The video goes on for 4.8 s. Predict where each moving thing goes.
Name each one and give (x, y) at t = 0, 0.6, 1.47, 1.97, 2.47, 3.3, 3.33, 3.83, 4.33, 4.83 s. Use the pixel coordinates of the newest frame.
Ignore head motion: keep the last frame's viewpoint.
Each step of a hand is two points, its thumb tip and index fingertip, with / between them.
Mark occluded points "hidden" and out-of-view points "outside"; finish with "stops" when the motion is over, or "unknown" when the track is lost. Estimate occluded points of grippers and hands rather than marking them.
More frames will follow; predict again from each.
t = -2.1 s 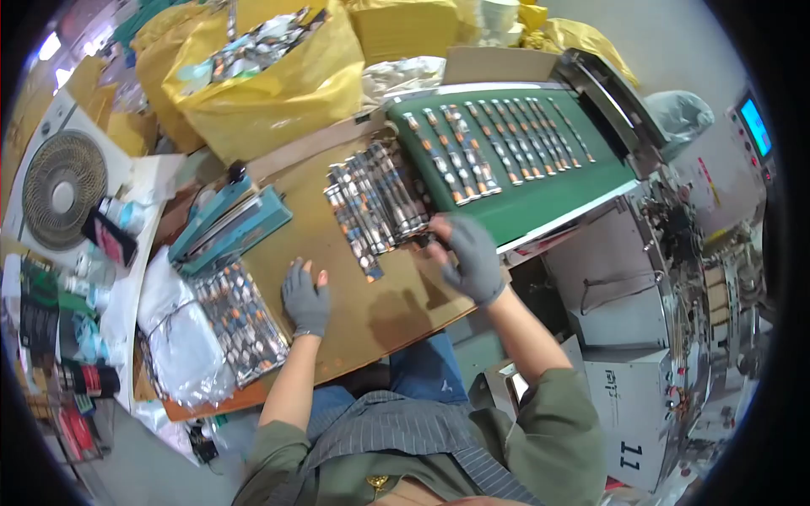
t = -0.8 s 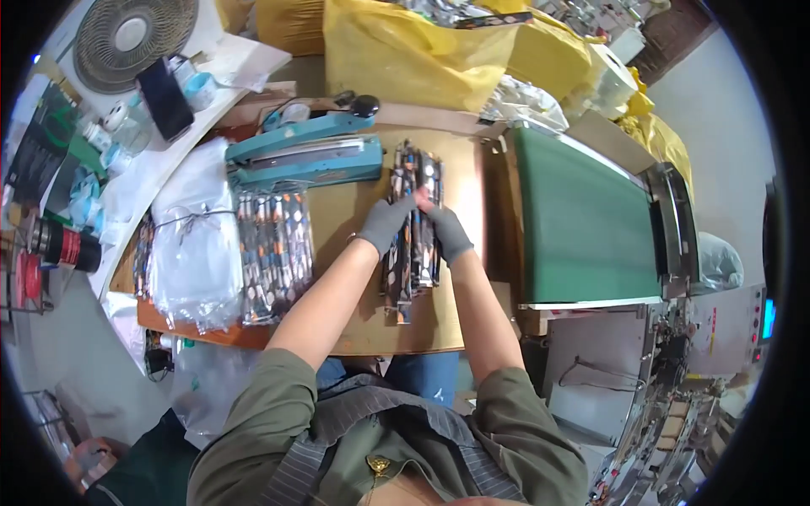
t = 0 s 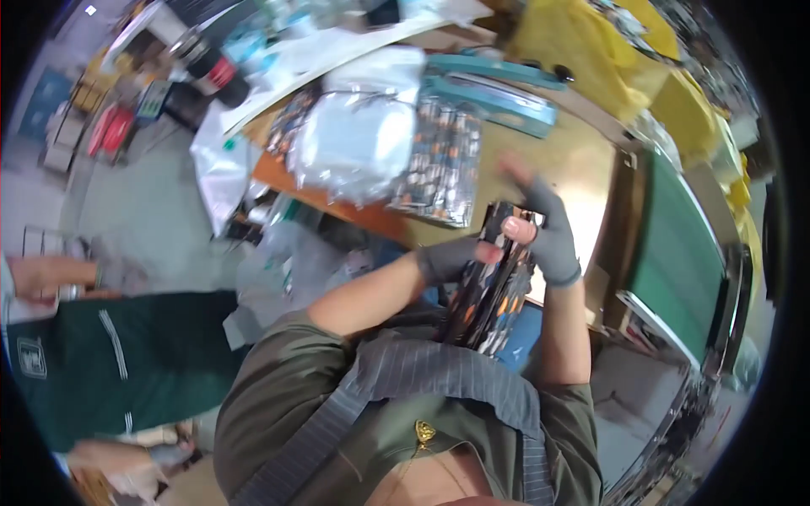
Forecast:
bundle of patterned stick packets: (491, 278) (447, 287) (496, 323) (494, 313) (525, 200) (589, 212) (602, 208) (500, 181) (496, 145) (496, 154)
teal heat sealer lever: (496, 70) (496, 70) (496, 70) (496, 70) (496, 70) (496, 70) (496, 70) (500, 73) (483, 83) (485, 82)
clear plastic bag: hidden (357, 149) (487, 200) (499, 289) (527, 191) (573, 207) (580, 204) (498, 177) (493, 151) (492, 156)
left hand: (502, 260)/(525, 256) (361, 99)/(370, 115) (499, 165)/(494, 178) (486, 327)/(472, 318) (541, 158)/(541, 156) (590, 164)/(589, 164) (593, 168)/(592, 166) (501, 158)/(496, 150) (489, 122)/(487, 124) (486, 124)/(481, 127)
right hand: (507, 220)/(508, 162) (470, 208)/(447, 187) (538, 238)/(517, 203) (512, 305)/(502, 299) (645, 188)/(643, 192) (640, 195)/(658, 187) (627, 194)/(642, 189) (564, 77)/(574, 85) (544, 85)/(551, 94) (544, 87)/(549, 95)

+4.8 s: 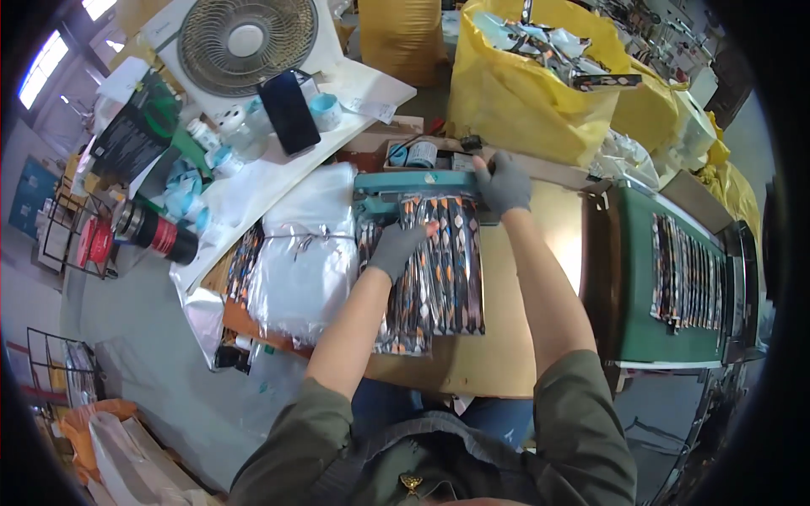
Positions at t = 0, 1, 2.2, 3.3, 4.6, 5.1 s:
bundle of patterned stick packets: (445, 263) (289, 380) hidden hidden hidden hidden
bundle of patterned stick packets: (686, 276) (686, 276) (686, 276) (686, 276) (531, 256) (515, 251)
sealed pack of patterned stick packets: (399, 304) (277, 410) hidden hidden hidden hidden
large translucent plastic bag: (268, 390) (280, 397) (286, 383) (282, 392) stops
clear plastic bag: (445, 259) (285, 375) hidden hidden hidden hidden
clear plastic bag: hidden hidden hidden (400, 328) (453, 243) (477, 259)
left hand: (432, 228)/(429, 228) (261, 403)/(260, 401) (245, 422)/(237, 419) (432, 341)/(439, 354) (510, 270)/(497, 240) (540, 238)/(516, 239)
right hand: (487, 162)/(496, 166) (312, 396)/(297, 369) (389, 349)/(394, 323) (459, 360)/(459, 350) (658, 271)/(668, 254) (538, 243)/(550, 244)

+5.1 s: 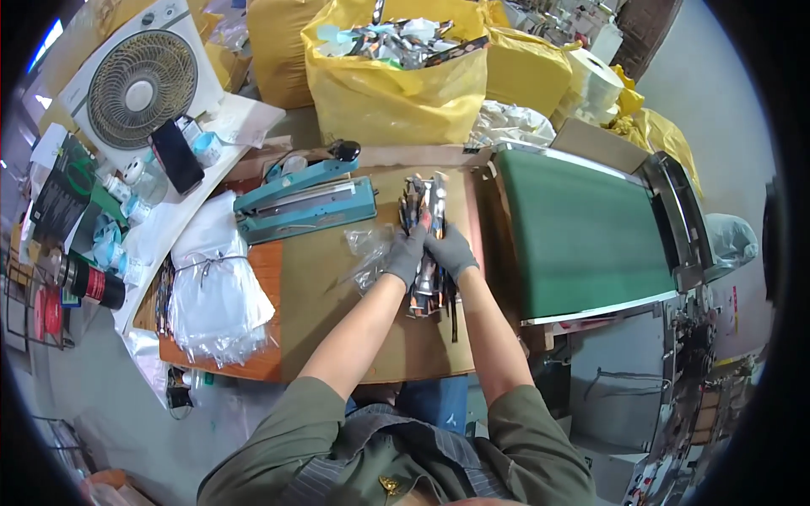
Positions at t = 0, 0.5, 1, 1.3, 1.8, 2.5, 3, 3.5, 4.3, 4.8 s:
bundle of patterned stick packets: (425, 243) (395, 275) (338, 296) (317, 376) (399, 373) (318, 332) (322, 308) (350, 306) (323, 291) (312, 263)
teal heat sealer lever: (294, 181) (294, 181) (294, 181) (294, 181) (294, 181) (294, 181) (294, 181) (294, 181) (286, 180) (280, 193)
clear plastic bag: (371, 256) (340, 278) (283, 252) (276, 284) (268, 337) (327, 324) (323, 296) (352, 295) (325, 278) (313, 259)
left hand: (426, 222)/(409, 229) (400, 248)/(395, 259) (363, 312)/(346, 243) (344, 363)/(356, 313) (325, 349)/(324, 331) (292, 256)/(292, 248) (283, 233)/(270, 228) (298, 234)/(305, 233) (324, 260)/(325, 251) (305, 241)/(306, 235)
right hand: (423, 227)/(443, 226) (404, 252)/(400, 256) (355, 314)/(362, 233) (306, 347)/(325, 267) (373, 272)/(365, 265) (446, 279)/(448, 277) (381, 203)/(384, 201) (440, 220)/(438, 219) (348, 133)/(368, 130) (355, 162)/(365, 165)

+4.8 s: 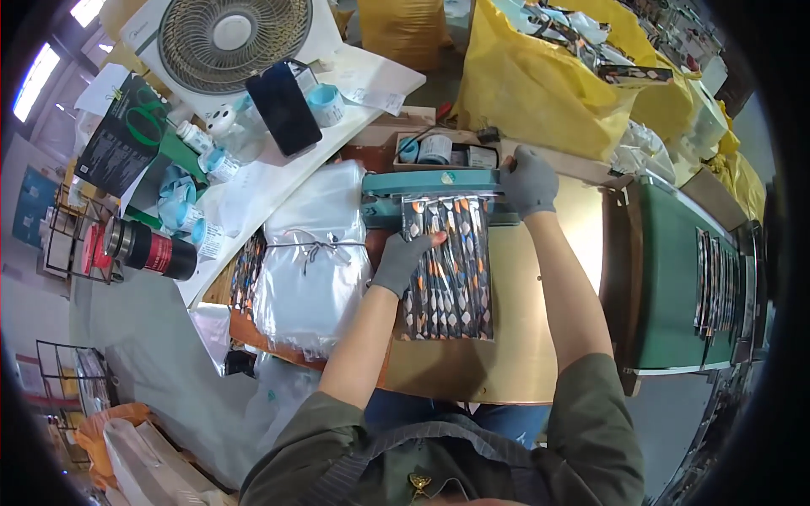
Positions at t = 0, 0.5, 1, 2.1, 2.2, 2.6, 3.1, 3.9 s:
bundle of patterned stick packets: (447, 266) (417, 285) stops
teal heat sealer lever: (433, 182) (454, 165) stops
clear plastic bag: (447, 261) (418, 281) (419, 288) stops
clear plastic bag: hidden hidden hidden (457, 282) (459, 271) (443, 258) (442, 252) (448, 258)
left hand: (441, 237)/(438, 227) (372, 226)/(374, 219) (277, 221)/(285, 228) (525, 303)/(516, 280) (518, 281)/(501, 256) (499, 274)/(484, 247) stops
right hand: (510, 158)/(519, 164) (484, 294)/(506, 266) (494, 362)/(512, 334) (497, 371)/(523, 343) (494, 372)/(519, 344) stops

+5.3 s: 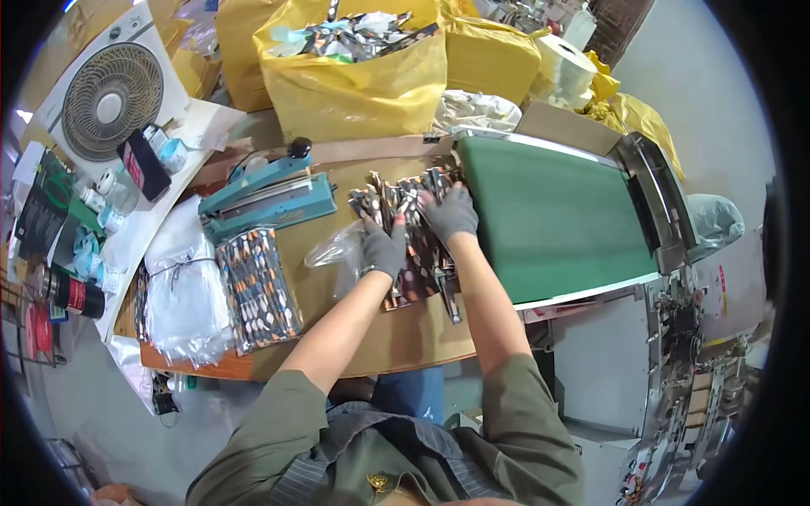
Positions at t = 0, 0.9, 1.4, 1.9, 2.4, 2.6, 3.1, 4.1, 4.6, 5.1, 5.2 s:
bundle of patterned stick packets: (409, 238) (364, 263) (333, 313) (319, 427) (321, 437) (324, 439) (319, 394) (325, 324) (297, 290) (280, 264) (284, 267)
clear plastic bag: (339, 253) (306, 266) (284, 262) (283, 390) (249, 364) (229, 346) (312, 379) (331, 314) (300, 279) (283, 262) (287, 265)
left hand: (400, 217)/(364, 218) (364, 235)/(358, 242) (355, 319)/(342, 262) (309, 398)/(335, 361) (270, 363)/(297, 346) (305, 391)/(307, 365) (345, 413)/(320, 405) (328, 272)/(335, 262) (296, 264)/(296, 253) (271, 238)/(276, 239) (275, 240)/(278, 241)
right hand: (421, 200)/(457, 188) (367, 231)/(367, 234) (320, 308)/(344, 244) (304, 379)/(300, 352) (308, 371)/(285, 343) (329, 330)/(302, 301) (363, 373)/(370, 363) (427, 246)/(446, 221) (318, 147)/(338, 153) (311, 158)/(323, 161) (314, 158)/(325, 162)

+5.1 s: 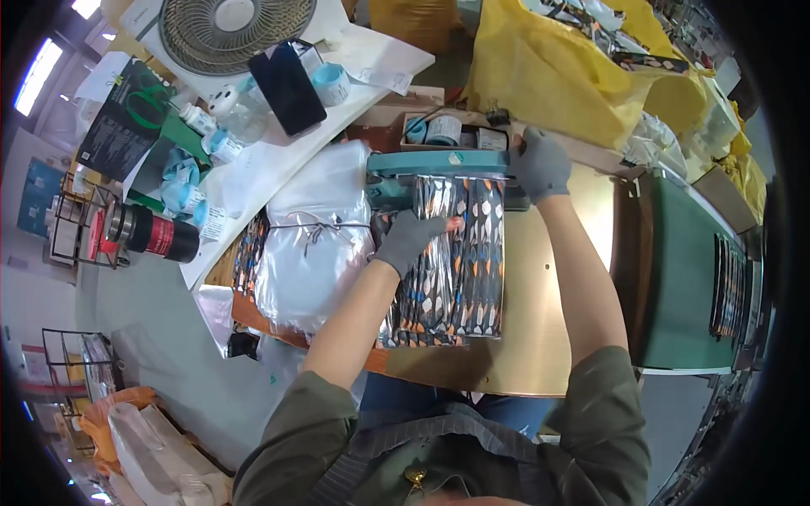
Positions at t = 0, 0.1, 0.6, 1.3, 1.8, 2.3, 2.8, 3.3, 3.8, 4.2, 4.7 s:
bundle of patterned stick packets: (395, 310) (395, 310) (397, 377) (234, 455) (284, 394) (243, 415) (256, 409) (231, 439) hidden hidden hidden
bundle of patterned stick packets: (458, 257) (459, 260) (460, 269) (307, 365) (320, 372) (278, 396) (275, 395) (250, 416) hidden hidden hidden
teal heat sealer lever: (440, 162) (443, 165) (451, 146) stops
large translucent plastic bag: (303, 433) (303, 433) (303, 433) (266, 425) (316, 379) (291, 399) (291, 397) (264, 404) (280, 386) stops
clear plastic bag: (395, 310) (395, 310) (397, 377) (234, 455) hidden hidden hidden hidden hidden hidden hidden
clear plastic bag: (458, 253) (459, 256) (458, 267) (307, 365) (320, 372) hidden hidden hidden hidden hidden hidden
clear plastic bag: hidden hidden hidden hidden hidden hidden hidden hidden hidden (431, 319) (478, 375)
left hand: (453, 223)/(452, 221) (455, 225)/(451, 223) (454, 267)/(425, 233) (266, 409)/(265, 399) (304, 430)/(301, 426) (279, 444)/(278, 443) (271, 440)/(269, 439) (289, 394)/(281, 383) (324, 244)/(316, 244) (482, 350)/(483, 353) (447, 398)/(471, 359)
right hand: (517, 142)/(526, 148) (519, 142)/(528, 150) (509, 220)/(502, 202) (329, 387)/(323, 353) (314, 367)/(307, 362) (293, 361)/(294, 356) (300, 368)/(304, 365) (417, 354)/(429, 334) (503, 362)/(518, 341) (497, 372)/(496, 358) (524, 339)/(538, 315)

